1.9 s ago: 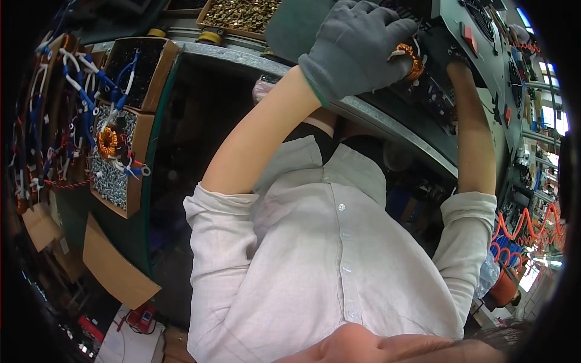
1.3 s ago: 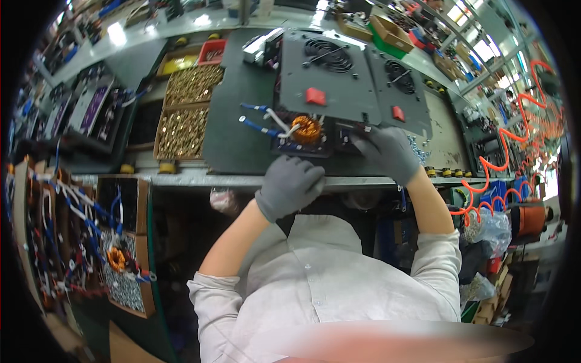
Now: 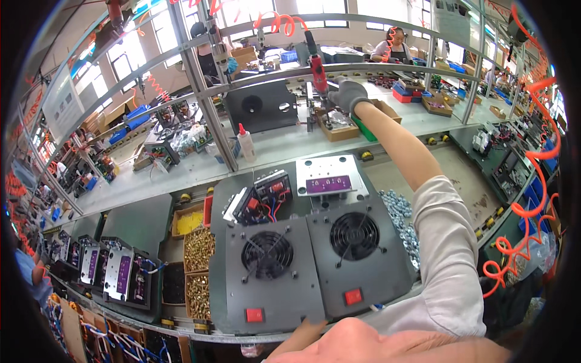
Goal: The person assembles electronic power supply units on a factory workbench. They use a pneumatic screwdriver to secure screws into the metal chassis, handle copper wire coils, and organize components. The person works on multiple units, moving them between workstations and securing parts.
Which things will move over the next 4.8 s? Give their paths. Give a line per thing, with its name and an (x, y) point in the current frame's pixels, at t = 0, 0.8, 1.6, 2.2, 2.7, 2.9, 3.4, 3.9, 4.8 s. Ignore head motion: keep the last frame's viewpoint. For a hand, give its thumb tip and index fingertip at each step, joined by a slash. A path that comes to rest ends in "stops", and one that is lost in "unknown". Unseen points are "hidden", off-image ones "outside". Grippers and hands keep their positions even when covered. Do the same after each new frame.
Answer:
wide dark metal chassis with fan: (271, 272) (271, 272) (271, 272) (271, 272) (271, 272) (251, 275) (259, 239) (263, 253) (263, 253)
red pneumatic screwdriver: (318, 73) (362, 106) (407, 178) (311, 52) (306, 78) stops
black and silver pneumatic driver: hidden hidden hidden hidden hidden hidden (456, 291) (451, 289) (444, 286)
right hand: (331, 93)/(339, 85) (346, 104)/(347, 94) (394, 174)/(399, 156) (299, 60)/(312, 48) (304, 264)/(289, 231) (296, 310)/(291, 282) (267, 186)/(274, 176) (493, 272)/(502, 263) (448, 280)/(452, 274)

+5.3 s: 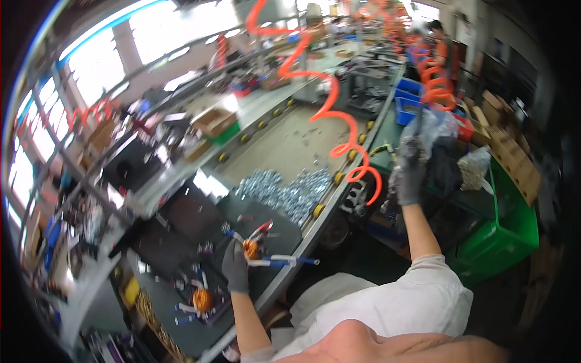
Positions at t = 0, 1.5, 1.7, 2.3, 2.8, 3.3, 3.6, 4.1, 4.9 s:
black and silver pneumatic driver: (407, 159) (211, 181) (194, 207) (179, 210) (182, 207) (168, 232) (164, 236) (157, 230) (142, 259)
left hand: (236, 244)/(236, 238) (227, 250)/(221, 253) (222, 245)/(217, 253) (221, 243)/(222, 251) (221, 244)/(221, 251) (221, 284)/(203, 279) (224, 288)/(205, 284) (172, 278)/(164, 280) (193, 284)/(195, 289)
right hand: (399, 159)/(398, 158) (202, 202)/(203, 195) (187, 228)/(181, 217) (179, 231)/(176, 223) (181, 229)/(178, 219) (168, 253)/(162, 241) (166, 255)/(163, 250) (157, 250)/(152, 239) (151, 275)/(146, 269)

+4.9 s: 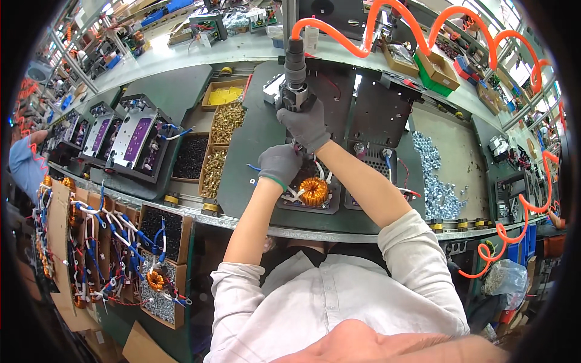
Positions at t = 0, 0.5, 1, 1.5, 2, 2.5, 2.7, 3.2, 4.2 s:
wide dark metal chassis with fan: (318, 134) (318, 134) (318, 134) (360, 139) (337, 180) (321, 191) (321, 191) (321, 191) (322, 184)
copper coil with blue and white leads: (313, 191) (313, 191) (313, 191) (356, 194) (337, 237) (321, 191) (340, 208) (322, 187) (328, 202)
black and silver pneumatic driver: (295, 91) (349, 105) (484, 290) (435, 260) (451, 266) stops
left hand: (297, 154)/(290, 157) (307, 146)/(299, 151) (317, 152)/(303, 151) (353, 203)/(350, 177) (329, 258)/(322, 229) (316, 156)/(314, 147) (351, 168)/(351, 165) (281, 179)/(279, 174) (350, 281)/(335, 258)
right hand: (279, 111)/(280, 101) (320, 119)/(323, 102) (481, 281)/(486, 285) (442, 254)/(444, 251) (386, 257)/(382, 255) (310, 183)/(294, 149) (318, 192)/(315, 154) (348, 222)/(347, 190) (373, 218)/(380, 200)

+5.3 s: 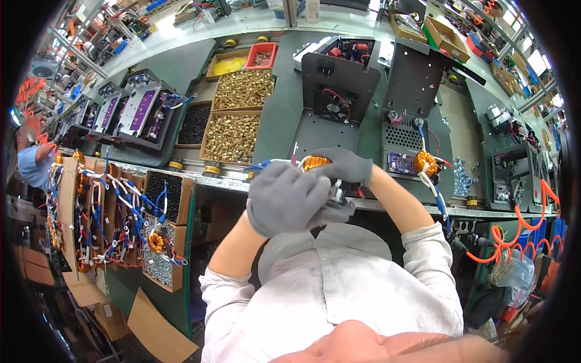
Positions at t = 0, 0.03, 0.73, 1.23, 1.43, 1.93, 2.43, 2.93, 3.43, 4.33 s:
wide dark metal chassis with fan: (329, 132) (329, 132) (305, 136) (296, 109) stops
narrow dark metal chassis with fan: (409, 111) (409, 111) (409, 111) (409, 111) (411, 115) (416, 150) (410, 154) (409, 155) (426, 148) (421, 150)
copper coil with blue and white leads: (316, 165) (316, 165) (301, 162) (278, 125) stops
copper coil with blue and white leads: (425, 163) (425, 163) (425, 163) (425, 163) (425, 163) (411, 219) (420, 169) (406, 170) (412, 166) (422, 159)
left hand: (343, 210)/(320, 185) (343, 207)/(319, 181) (168, 186)/(182, 169) (361, 206)/(373, 186) (399, 180)/(410, 144) (391, 231)/(411, 178) (389, 114)/(391, 115) (371, 137)/(364, 115) (432, 204)/(422, 178) (303, 125)/(289, 102)
right hand: (310, 173)/(305, 163) (310, 171)/(305, 161) (301, 185)/(321, 158) (303, 187)/(301, 164) (374, 226)/(377, 218) (416, 213)/(424, 198) (425, 192)/(421, 190) (393, 177)/(393, 152) (402, 169)/(391, 155) (407, 165)/(430, 170)

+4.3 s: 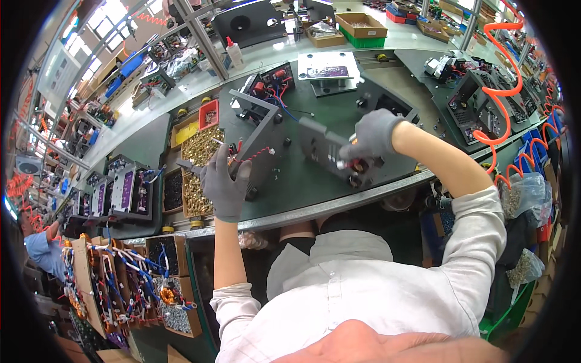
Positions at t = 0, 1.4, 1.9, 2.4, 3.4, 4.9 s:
narrow dark metal chassis with fan: (359, 136) (364, 108) stops
copper coil with blue and white leads: (356, 142) hidden hidden (359, 106) stops
slim silver pneumatic screwdriver: hidden (412, 211) (376, 192) (364, 209) (339, 216) (331, 219)
handful of small silver screws: hidden hidden (171, 329) (196, 292) (289, 162) (289, 162)
left hand: (243, 159)/(226, 146) (178, 313)/(168, 309) (162, 327)/(158, 323) (292, 173)/(291, 167) (282, 172)/(277, 169) (267, 176)/(276, 175)
right hand: (346, 155)/(376, 149) (386, 183)/(376, 165) (379, 201)/(357, 180) (374, 222)/(361, 194) (352, 229)/(331, 214) (343, 234)/(316, 216)

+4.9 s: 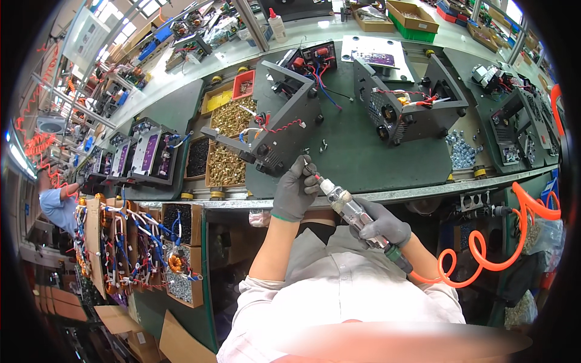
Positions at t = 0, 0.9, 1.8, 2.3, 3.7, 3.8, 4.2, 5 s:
slim silver pneumatic screwdriver: (356, 216) (350, 208) (333, 196) (331, 196) (350, 206) (352, 208) (353, 215) (332, 195)
small silver screw: (306, 163) (301, 156) (286, 155) (284, 155) hidden hidden hidden hidden
small silver screw: hidden hidden hidden hidden (303, 162) (304, 163) (300, 173) (279, 147)
left hand: (296, 159)/(306, 159) (264, 164)/(258, 154) (263, 129)/(265, 128) (257, 128)/(258, 128) (294, 154)/(307, 159) (294, 155)/(307, 159) (295, 162)/(304, 170) (252, 128)/(258, 117)
right hand: (366, 235)/(341, 209) (357, 233)/(340, 197) (335, 212)/(322, 183) (332, 211)/(319, 181) (354, 221)/(337, 198) (358, 227)/(339, 203) (356, 235)/(337, 201) (333, 211)/(317, 181)

